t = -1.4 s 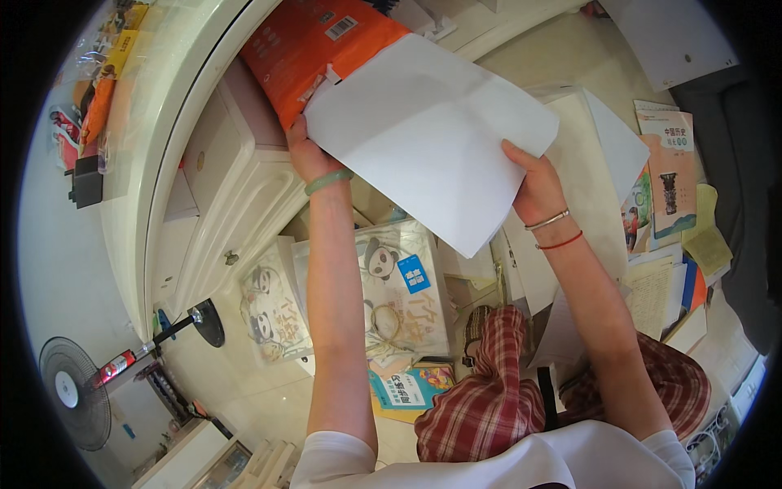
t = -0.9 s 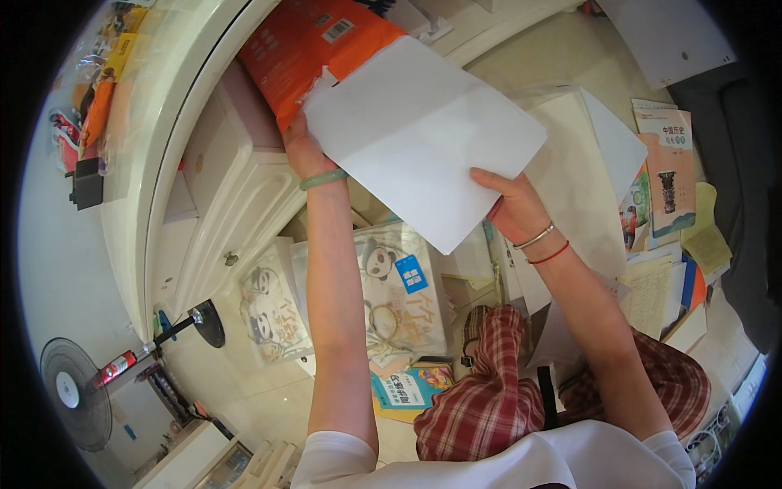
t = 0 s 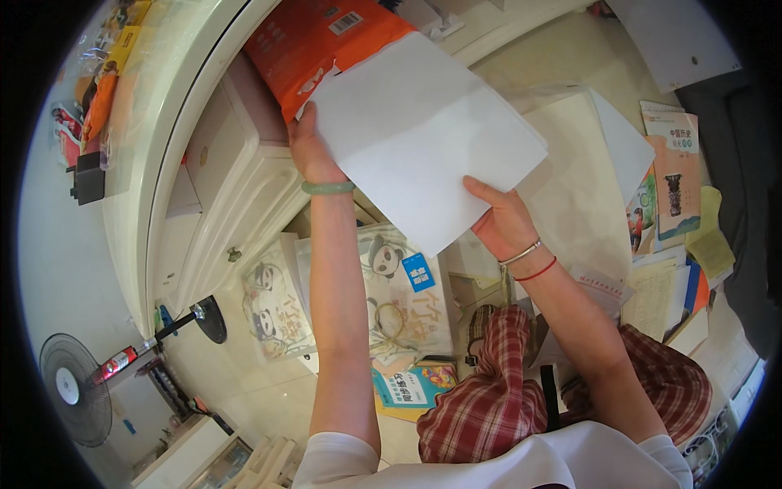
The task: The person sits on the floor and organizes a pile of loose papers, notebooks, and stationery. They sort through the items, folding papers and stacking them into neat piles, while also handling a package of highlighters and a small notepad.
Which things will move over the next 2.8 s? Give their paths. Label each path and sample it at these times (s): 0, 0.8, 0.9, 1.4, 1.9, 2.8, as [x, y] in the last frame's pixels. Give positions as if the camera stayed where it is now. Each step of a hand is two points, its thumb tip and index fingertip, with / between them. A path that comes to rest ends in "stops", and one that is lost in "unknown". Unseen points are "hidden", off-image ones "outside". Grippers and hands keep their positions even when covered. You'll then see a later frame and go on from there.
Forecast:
white paper sheets: [428, 138] [418, 137] [422, 133] [425, 127] [424, 130] [558, 201]
left hand: [313, 106]/[312, 91] [319, 121]/[305, 105] [319, 119]/[308, 106] [313, 119]/[308, 109] [342, 117]/[353, 114] [299, 70]/[265, 66]
right hand: [471, 181]/[467, 157] [456, 174]/[452, 154] [477, 160]/[464, 144] [491, 156]/[474, 144] [476, 158]/[463, 144] [616, 219]/[606, 199]

